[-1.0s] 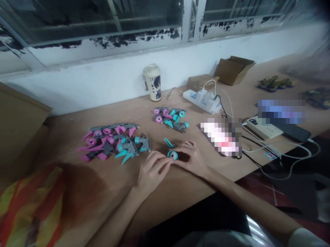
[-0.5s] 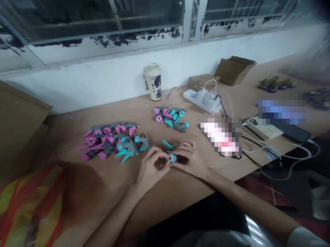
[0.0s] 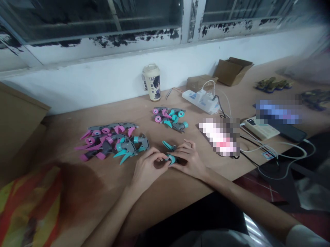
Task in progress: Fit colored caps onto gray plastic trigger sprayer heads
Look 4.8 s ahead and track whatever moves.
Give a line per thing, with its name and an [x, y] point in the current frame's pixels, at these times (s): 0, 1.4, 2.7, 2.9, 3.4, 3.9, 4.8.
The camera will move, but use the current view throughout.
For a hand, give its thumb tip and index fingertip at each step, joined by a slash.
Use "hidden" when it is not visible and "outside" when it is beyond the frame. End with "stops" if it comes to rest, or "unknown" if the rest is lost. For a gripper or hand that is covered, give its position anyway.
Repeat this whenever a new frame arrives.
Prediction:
gray and teal trigger sprayer head: [172, 154] [172, 153] [129, 138] [119, 133] [131, 127] stops
left hand: [166, 162]/[167, 160] [169, 160]/[170, 158] [165, 159]/[165, 162] [164, 159]/[164, 162] [162, 156]/[162, 159] [148, 144]/[149, 136] [157, 158]/[162, 154]
right hand: [169, 165]/[169, 156] [172, 161]/[170, 154] [128, 140]/[129, 132] [119, 146]/[117, 134] [181, 127]/[179, 124] [179, 134]/[179, 126] [167, 129]/[168, 123]

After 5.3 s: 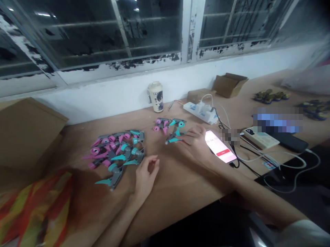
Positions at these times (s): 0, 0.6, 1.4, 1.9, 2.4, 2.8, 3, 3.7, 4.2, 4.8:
gray and teal trigger sprayer head: [174, 139] [168, 160] [174, 165] [175, 171] [175, 172] [176, 173] [174, 174] [174, 173] [176, 173] [177, 176]
left hand: [158, 163]/[158, 159] [164, 161]/[162, 157] [163, 163]/[166, 160] [169, 172]/[170, 166] [170, 174]/[168, 168] [168, 176]/[169, 171] [167, 174]/[168, 171] [166, 172]/[168, 168] [169, 173]/[168, 173] [171, 175]/[170, 176]
right hand: [179, 141]/[176, 141] [186, 160]/[184, 149] [171, 161]/[170, 161] [171, 171]/[173, 170] [172, 175]/[176, 173] [172, 176]/[177, 175] [172, 176]/[176, 176] [171, 175]/[175, 173] [173, 174]/[177, 174] [174, 178]/[176, 175]

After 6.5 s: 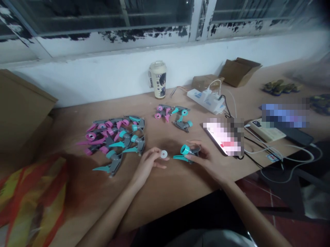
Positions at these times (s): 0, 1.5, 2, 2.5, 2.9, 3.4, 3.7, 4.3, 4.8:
gray and teal trigger sprayer head: [188, 153] [177, 159] [177, 159] [177, 160] [178, 159] [176, 159] [176, 156] [174, 155] [167, 154]
small white round cap insert: [164, 154] [177, 161] [177, 162] hidden hidden hidden hidden [175, 158] [153, 142]
left hand: [163, 153]/[163, 156] [173, 162]/[174, 161] [173, 163]/[176, 164] [174, 165]/[176, 163] [174, 164]/[175, 163] [174, 164]/[174, 164] [174, 165]/[180, 159] [175, 166]/[174, 157] [168, 163]/[171, 160]
right hand: [188, 157]/[188, 144] [177, 161]/[176, 158] [177, 161]/[177, 159] [179, 162]/[177, 162] [179, 161]/[177, 161] [179, 162]/[178, 162] [179, 159]/[180, 159] [178, 159]/[178, 158] [170, 158]/[171, 156]

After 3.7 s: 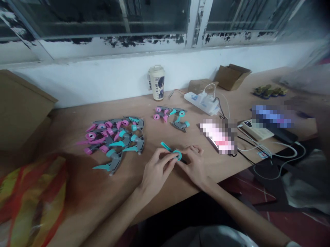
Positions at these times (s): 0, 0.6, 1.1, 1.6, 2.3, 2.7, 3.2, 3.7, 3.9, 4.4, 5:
gray and teal trigger sprayer head: [174, 153] [173, 152] [166, 151] [134, 128] [139, 124] stops
gray and teal trigger sprayer head: [179, 126] [179, 126] [179, 126] [179, 126] [179, 126] [176, 126] [173, 142] [168, 151] [169, 151] stops
small white round cap insert: hidden [174, 155] [153, 141] [135, 128] hidden hidden hidden hidden hidden hidden hidden
left hand: [173, 161]/[178, 156] [174, 162]/[173, 154] [167, 160]/[170, 156] [155, 152]/[153, 160] [162, 151]/[160, 158] [162, 151]/[162, 150] [165, 153]/[167, 146] [169, 159]/[169, 153] [170, 159]/[170, 153] [169, 157]/[170, 152] [171, 154]/[170, 151]
right hand: [178, 156]/[178, 157] [176, 156]/[176, 155] [169, 155]/[170, 153] [136, 133]/[137, 127] [186, 119]/[190, 120] [178, 130]/[182, 124] [176, 147]/[172, 142] [171, 158]/[169, 155] [171, 158]/[169, 156] [171, 157]/[170, 155] [172, 155]/[173, 153]

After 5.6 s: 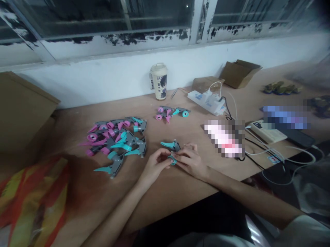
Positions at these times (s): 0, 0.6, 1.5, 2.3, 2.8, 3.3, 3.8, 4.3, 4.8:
left hand: [173, 161]/[171, 157] [173, 159]/[171, 158] [170, 157]/[169, 155] [171, 160]/[173, 155] [168, 157]/[171, 156] stops
right hand: [175, 159]/[173, 160] [175, 159]/[172, 161] [176, 155]/[176, 151] [175, 157]/[174, 155] [173, 158]/[173, 154] [172, 159]/[173, 155] [173, 159]/[172, 157] [173, 157]/[174, 151] [171, 159]/[174, 152]

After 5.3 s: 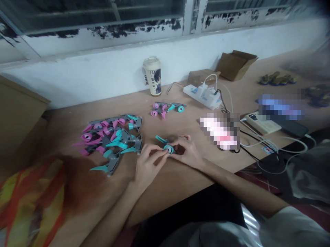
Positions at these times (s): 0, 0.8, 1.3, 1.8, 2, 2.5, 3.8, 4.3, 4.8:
gray and teal trigger sprayer head: [168, 146] [167, 149] [169, 149] [167, 150] [167, 151] [168, 149] [121, 127] [135, 124] [135, 124]
gray and teal trigger sprayer head: [177, 107] [177, 107] [177, 107] [177, 107] [177, 107] [177, 107] [177, 107] [170, 109] hidden
left hand: [165, 156]/[168, 153] [163, 158]/[165, 155] [165, 156]/[165, 155] [165, 160]/[170, 154] [169, 163]/[171, 156] [166, 160]/[165, 154] [161, 154]/[163, 159] [163, 154]/[164, 158] [163, 153]/[164, 158]
right hand: [168, 154]/[169, 148] [168, 155]/[169, 153] [169, 155]/[169, 153] [168, 158]/[170, 153] [169, 159]/[167, 152] [170, 156]/[171, 152] [122, 134]/[115, 131] [161, 112]/[157, 111] unknown

